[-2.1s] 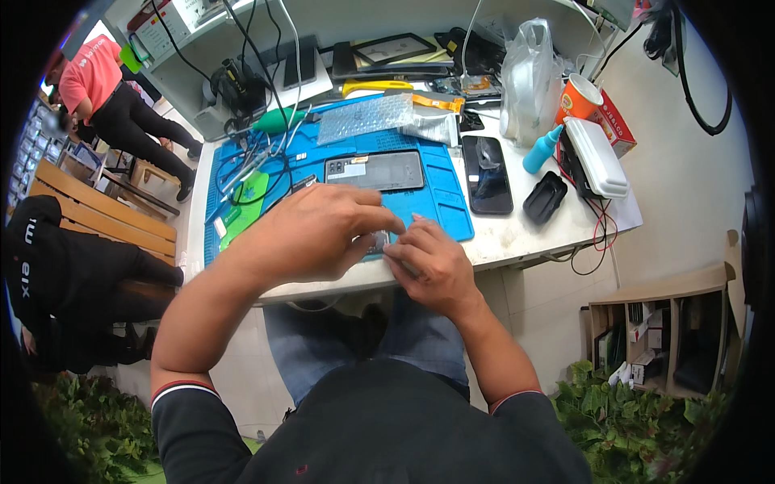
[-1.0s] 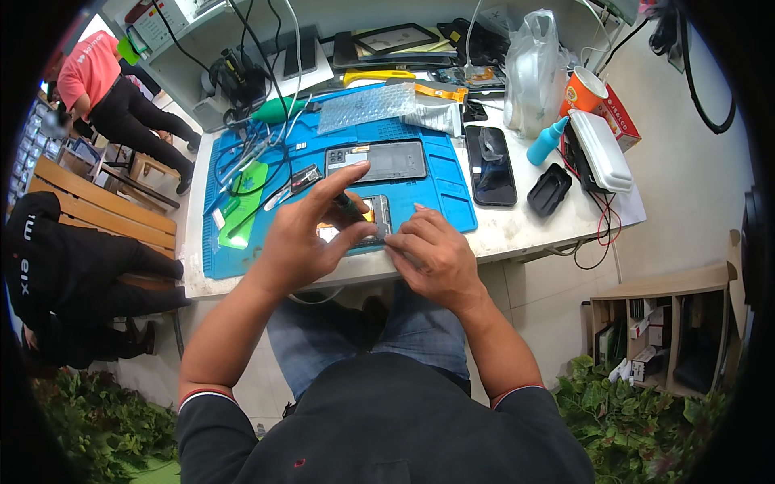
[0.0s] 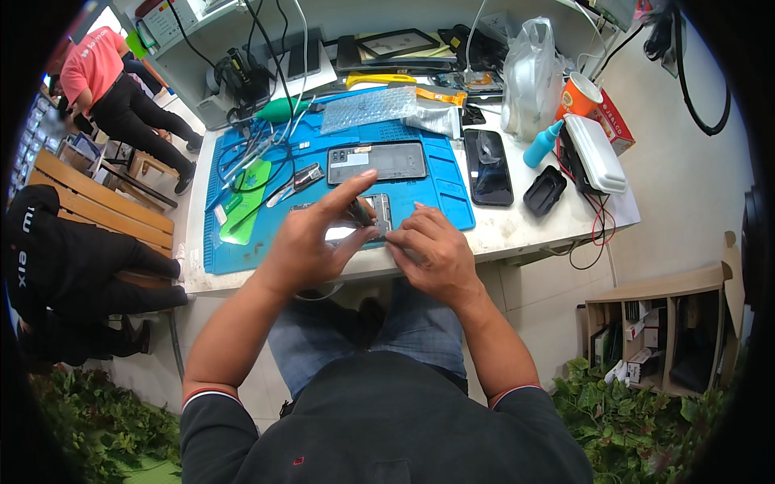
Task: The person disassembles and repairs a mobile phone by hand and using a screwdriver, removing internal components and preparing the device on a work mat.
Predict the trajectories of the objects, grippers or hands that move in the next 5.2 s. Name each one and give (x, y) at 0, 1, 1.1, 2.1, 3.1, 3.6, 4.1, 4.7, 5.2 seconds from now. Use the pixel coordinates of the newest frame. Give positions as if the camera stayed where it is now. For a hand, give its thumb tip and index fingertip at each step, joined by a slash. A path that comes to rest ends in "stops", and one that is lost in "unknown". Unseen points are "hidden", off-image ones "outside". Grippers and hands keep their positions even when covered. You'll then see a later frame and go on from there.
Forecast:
green and black precision screwdriver: (360, 214) (366, 208) (367, 208) (361, 205) (314, 197) (363, 131) (378, 139) (334, 170) (335, 169)
left hand: (370, 232)/(369, 168) (373, 226)/(386, 173) (369, 223)/(387, 174) (372, 221)/(393, 165) (336, 200)/(301, 142) (379, 141)/(353, 72) (393, 149)/(377, 81) (350, 158)/(321, 129) (348, 157)/(320, 130)

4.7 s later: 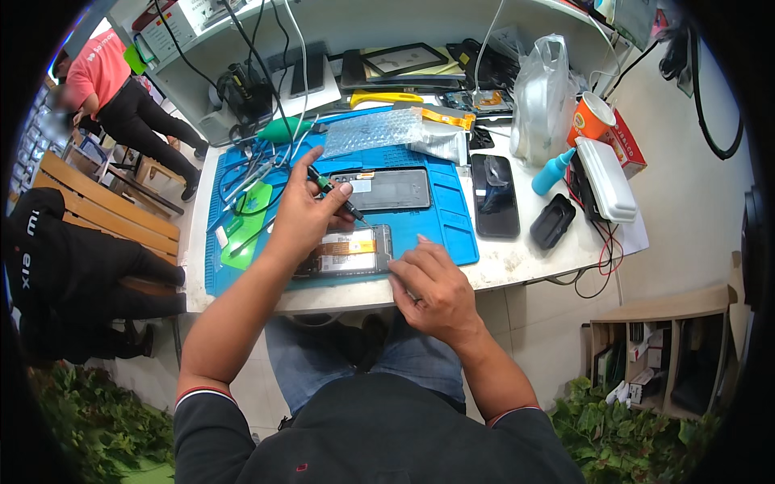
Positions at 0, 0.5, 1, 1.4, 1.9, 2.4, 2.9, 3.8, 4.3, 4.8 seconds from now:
green and black precision screwdriver: (335, 196) (337, 194) (335, 195) (330, 192) (356, 197) (357, 201) (360, 201) (358, 216) (359, 217) (365, 219)
left hand: (351, 186)/(323, 152) (349, 183)/(322, 152) (347, 184)/(319, 152) (350, 184)/(310, 137) (381, 202)/(347, 142) (382, 205)/(353, 145) (389, 212)/(361, 148) (378, 226)/(357, 168) (379, 227)/(360, 171) (384, 226)/(372, 165)

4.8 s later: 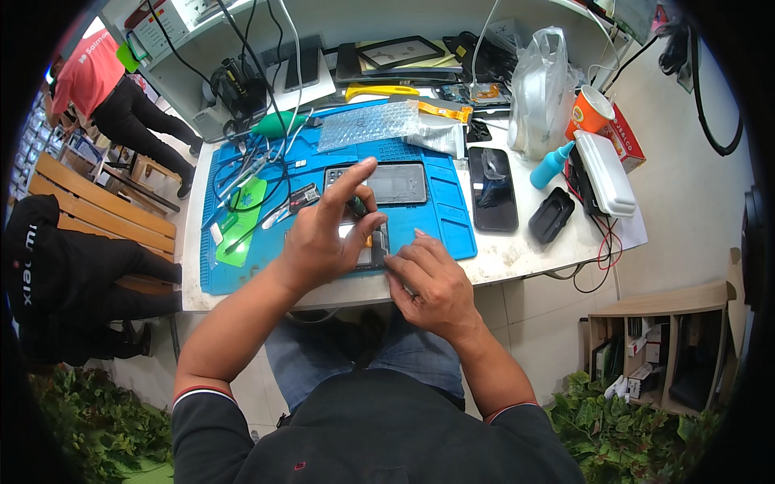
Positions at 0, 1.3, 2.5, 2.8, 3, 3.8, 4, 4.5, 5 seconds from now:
green and black precision screwdriver: (361, 213) (353, 188) hidden hidden hidden hidden hidden (383, 199) (378, 151)
left hand: (381, 220)/(367, 158) (379, 183)/(350, 145) (390, 232)/(391, 210) (396, 221)/(393, 203) (405, 221)/(406, 205) (390, 224)/(404, 206) (393, 216)/(404, 199) (390, 216)/(414, 183) (393, 174)/(370, 103)
right hand: (393, 275)/(389, 260) (392, 275)/(389, 260) (389, 265)/(392, 250) (399, 259)/(403, 245) (397, 257)/(402, 243) (389, 263)/(391, 248) (387, 265)/(389, 249) (384, 269)/(387, 250) (379, 273)/(380, 248)

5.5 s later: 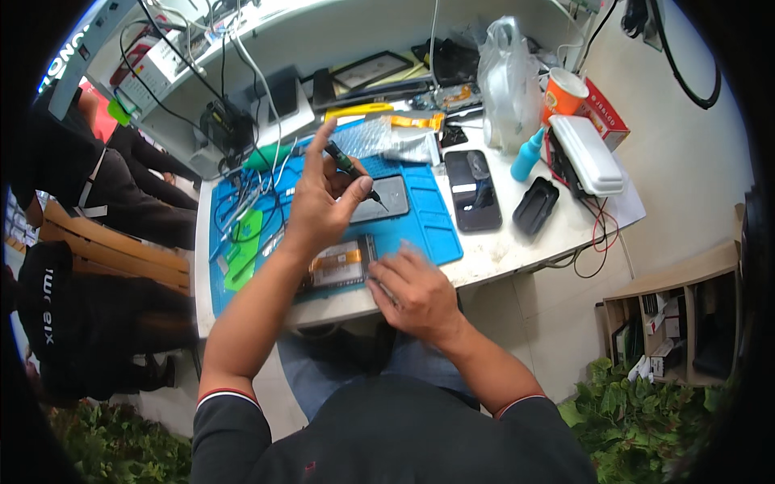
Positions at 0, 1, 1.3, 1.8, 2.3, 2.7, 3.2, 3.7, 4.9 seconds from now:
green and black precision screwdriver: (354, 173) (348, 214) (347, 214) (347, 215) (351, 231) (364, 248) hidden hidden (333, 190)
left hand: (369, 183)/(334, 123) (358, 218)/(339, 171) (357, 216)/(337, 171) (354, 220)/(331, 169) (364, 242)/(339, 183) (370, 260)/(370, 229) (371, 242)/(388, 227) (367, 244)/(382, 231) (356, 203)/(331, 151)

